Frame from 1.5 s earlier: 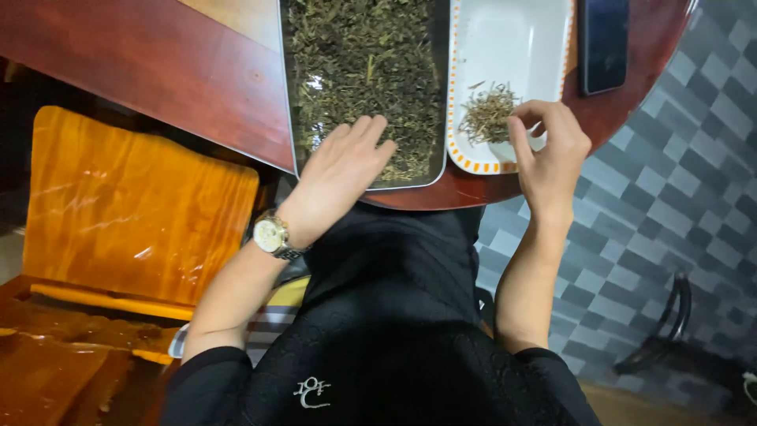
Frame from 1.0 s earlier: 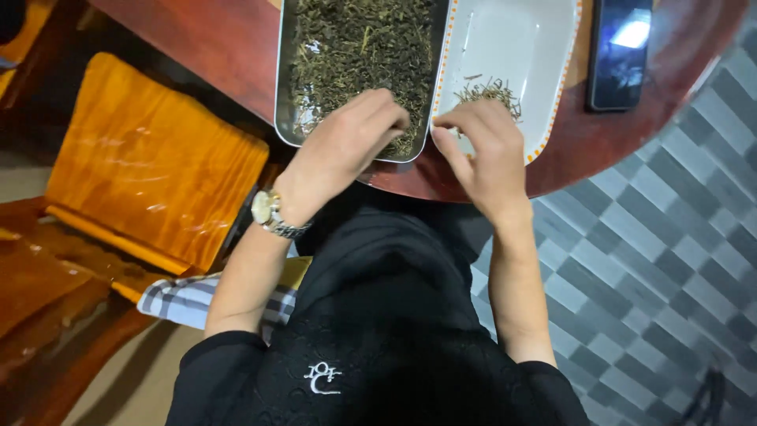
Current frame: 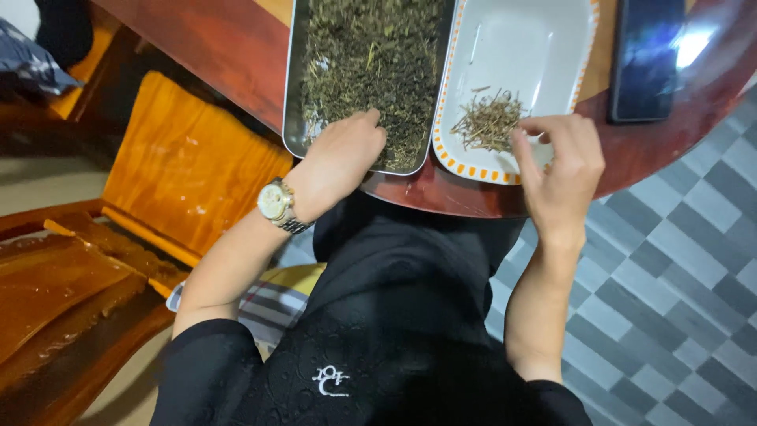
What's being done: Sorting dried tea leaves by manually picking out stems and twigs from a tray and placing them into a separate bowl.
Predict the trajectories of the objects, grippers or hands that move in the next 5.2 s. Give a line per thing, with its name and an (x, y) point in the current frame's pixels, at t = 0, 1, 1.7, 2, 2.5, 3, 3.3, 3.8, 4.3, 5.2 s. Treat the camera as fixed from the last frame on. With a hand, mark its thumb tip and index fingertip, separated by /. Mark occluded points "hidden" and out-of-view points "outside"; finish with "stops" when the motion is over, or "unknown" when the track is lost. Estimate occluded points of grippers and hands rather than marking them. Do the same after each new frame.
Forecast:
left hand: (365, 145)/(369, 149) (369, 139)/(369, 137) (378, 135)/(378, 133) (381, 142)/(380, 141) (361, 133)/(344, 131) (396, 152)/(390, 147) (393, 143)/(388, 143) (387, 149)/(382, 148) (397, 147)/(390, 145) (403, 155)/(400, 151)
right hand: (515, 126)/(521, 127) (482, 148)/(487, 150) (383, 136)/(382, 130) (394, 135)/(393, 136) (505, 123)/(509, 136) (501, 131)/(504, 140) (492, 133)/(498, 141) (485, 134)/(489, 141) (486, 134)/(492, 140) (471, 136)/(472, 138)

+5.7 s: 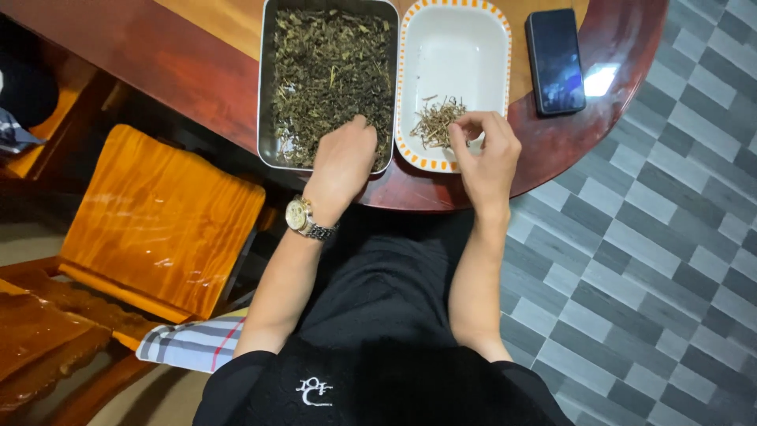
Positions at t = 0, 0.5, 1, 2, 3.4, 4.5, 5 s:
left hand: (368, 153)/(366, 154) (367, 150)/(368, 148) (386, 150)/(387, 130) (344, 136)/(320, 76) (283, 85)/(276, 81) (332, 110)/(328, 93) (353, 135)/(354, 119)
right hand: (452, 123)/(459, 125) (445, 125)/(450, 128) (391, 141)/(396, 138) (442, 123)/(442, 118) (439, 128)/(439, 129) (396, 134)/(399, 129) (357, 128)/(361, 128)

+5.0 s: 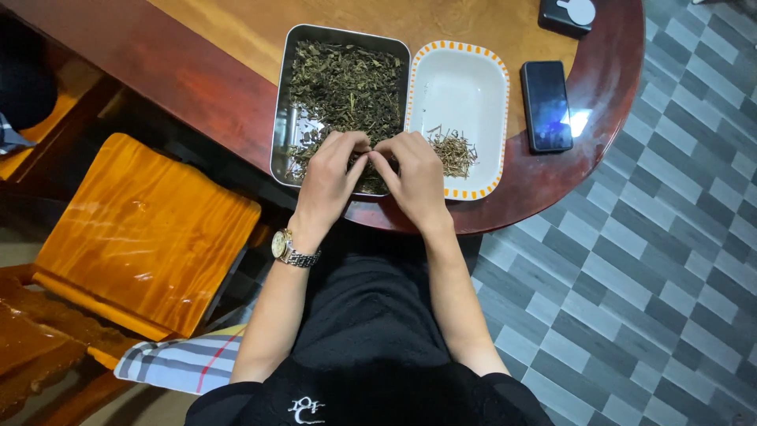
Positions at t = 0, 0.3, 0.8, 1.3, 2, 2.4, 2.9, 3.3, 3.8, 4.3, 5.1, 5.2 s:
thin dried tea stem: (370, 150) (369, 151) (393, 159) hidden hidden hidden hidden hidden hidden hidden hidden hidden
left hand: (366, 157)/(369, 143) (365, 162)/(372, 150) (349, 150)/(341, 139) (351, 127)/(363, 113) (364, 127)/(365, 128) (353, 128)/(364, 121) (361, 136)/(361, 126) (350, 120)/(353, 116) (350, 131)/(347, 129) (345, 137)/(344, 138) (344, 145)/(343, 143) (338, 139)/(337, 139)
right hand: (371, 152)/(374, 152) (369, 152)/(372, 155) (397, 157)/(398, 158) (438, 158)/(439, 165) (438, 158)/(439, 161) (434, 160)/(436, 162) (432, 161)/(435, 162) (429, 160)/(432, 160) (430, 162)/(431, 166) (429, 162)/(432, 162) (400, 169)/(405, 165) (400, 168)/(404, 165)

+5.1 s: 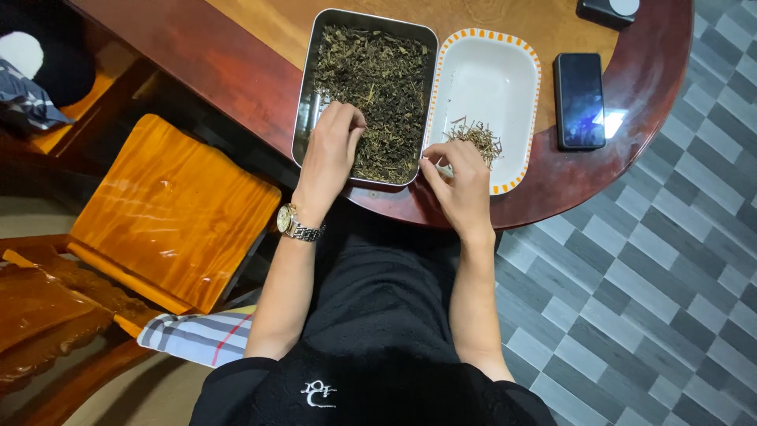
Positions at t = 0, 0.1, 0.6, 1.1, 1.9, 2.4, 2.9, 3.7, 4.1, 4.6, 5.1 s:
thin dried tea stem: hidden hidden hidden hidden hidden (381, 133) (375, 136) (402, 136) (479, 131) hidden hidden
left hand: (365, 132)/(363, 129) (358, 125)/(357, 125) (361, 144)/(357, 140) (355, 135)/(354, 136) (364, 136)/(361, 135) (374, 137)/(374, 134) (373, 140)/(374, 137) (370, 140)/(369, 137) (366, 137)/(364, 138) (361, 133)/(360, 133) (381, 143)/(377, 139)
right hand: (420, 158)/(425, 154) (420, 157)/(424, 155) (426, 156)/(431, 155) (428, 156)/(433, 155) (429, 156)/(433, 155) (384, 138)/(386, 129) (378, 135)/(377, 130) (416, 131)/(415, 127) (489, 131)/(490, 131) (488, 139)/(486, 137) (386, 141)/(387, 140)

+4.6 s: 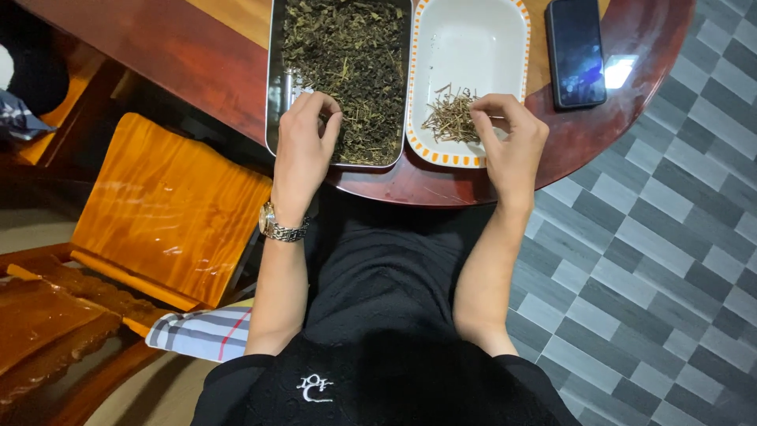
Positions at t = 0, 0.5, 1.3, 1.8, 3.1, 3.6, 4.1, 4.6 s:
left hand: (339, 115)/(338, 115) (360, 125)/(356, 121) (349, 122)/(346, 124) (344, 114)/(343, 123) (450, 109)/(446, 105) (473, 101)/(478, 105) (359, 113)/(357, 106) (335, 117)/(349, 112)
right hand: (477, 109)/(474, 107) (364, 122)/(366, 121) (404, 115)/(405, 120) (404, 114)/(403, 120) (499, 101)/(500, 108) (531, 112)/(525, 120) (489, 110)/(484, 120) (461, 115)/(458, 121)

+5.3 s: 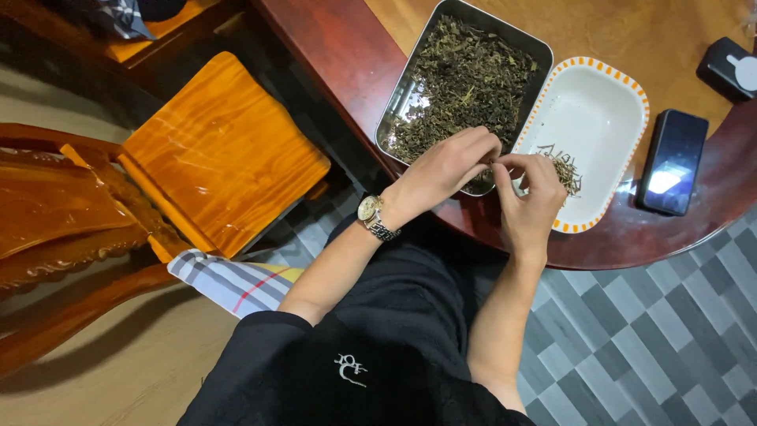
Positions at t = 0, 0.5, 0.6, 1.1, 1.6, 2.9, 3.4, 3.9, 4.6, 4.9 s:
left hand: (488, 166)/(501, 147) (473, 138)/(476, 133) (447, 112)/(442, 118) (460, 137)/(457, 130) (455, 129)/(463, 128) (465, 125)/(472, 125) (476, 131)/(476, 131) (488, 133)/(487, 126) (464, 152)/(466, 145) (474, 155)/(473, 148)
right hand: (494, 158)/(497, 161) (544, 166)/(548, 173) (583, 174)/(580, 182) (566, 172)/(572, 180) (552, 168)/(558, 176) (582, 171)/(585, 167) (578, 173)/(578, 172) (569, 170)/(568, 167) (476, 144)/(476, 143) (481, 149)/(482, 148)

